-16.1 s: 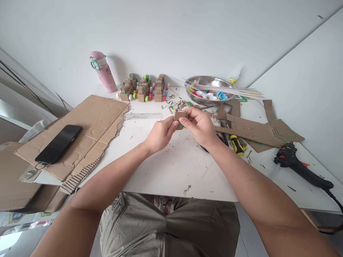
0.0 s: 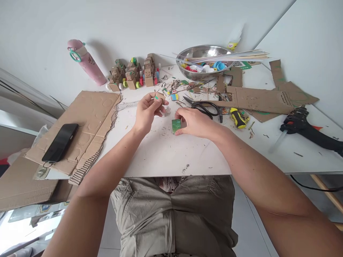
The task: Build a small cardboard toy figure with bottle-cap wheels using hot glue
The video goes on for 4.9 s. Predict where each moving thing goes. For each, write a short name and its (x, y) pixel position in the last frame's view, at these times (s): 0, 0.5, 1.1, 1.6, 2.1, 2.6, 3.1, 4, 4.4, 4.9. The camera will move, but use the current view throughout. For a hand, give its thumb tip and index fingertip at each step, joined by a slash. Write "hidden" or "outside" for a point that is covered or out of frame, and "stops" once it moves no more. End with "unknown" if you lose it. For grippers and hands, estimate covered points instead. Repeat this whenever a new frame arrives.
small cardboard piece with green side: (177, 126) (187, 105) (183, 119) (171, 111) (177, 109) (175, 110) (177, 114) (175, 117) (178, 109) (177, 113)
small cardboard piece with yellowish side: (158, 99) (176, 124) stops
left hand: (164, 96)/(158, 99) (177, 125)/(176, 127) (187, 116)/(175, 120) (180, 108)/(168, 113) (176, 112)/(170, 112) (175, 111)/(169, 113) (175, 112)/(168, 114) (180, 111)/(169, 114) (186, 111)/(172, 112) (180, 116)/(173, 116)
right hand: (173, 131)/(171, 122) (180, 103)/(178, 100) (176, 101)/(181, 106) (172, 107)/(180, 108) (176, 111)/(181, 108) (176, 112)/(179, 110) (175, 113)/(181, 112) (169, 115)/(175, 113) (170, 107)/(179, 109) (170, 110)/(174, 112)

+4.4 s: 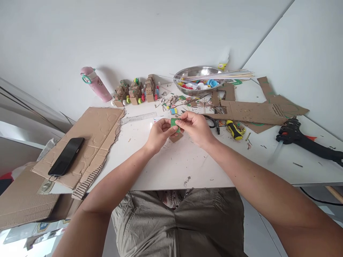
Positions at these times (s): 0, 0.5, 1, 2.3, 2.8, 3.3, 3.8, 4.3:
left hand: (183, 125)/(172, 125) (179, 130)/(172, 130) (177, 126)/(170, 128) (181, 123)/(170, 129) (180, 122)/(170, 126) (174, 124)/(167, 125) (177, 124)/(167, 125) (177, 124)/(168, 124)
right hand: (169, 122)/(178, 123) (169, 124)/(173, 126) (171, 125)/(168, 127) (168, 129)/(182, 132) (178, 115)/(178, 128) (177, 117)/(173, 128) (171, 127)/(176, 124) (172, 125)/(176, 122)

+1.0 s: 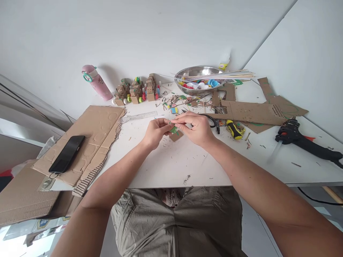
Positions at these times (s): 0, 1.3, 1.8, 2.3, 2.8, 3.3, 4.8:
small cardboard piece with green side: (174, 128) (176, 123) (177, 119) (172, 120) (174, 124) (175, 123) (175, 126)
right hand: (172, 124)/(168, 126) (168, 128)/(183, 131) (179, 114)/(178, 127) (178, 116)/(174, 127) (172, 126)/(176, 123) (172, 124)/(176, 121) (168, 126)/(172, 126)

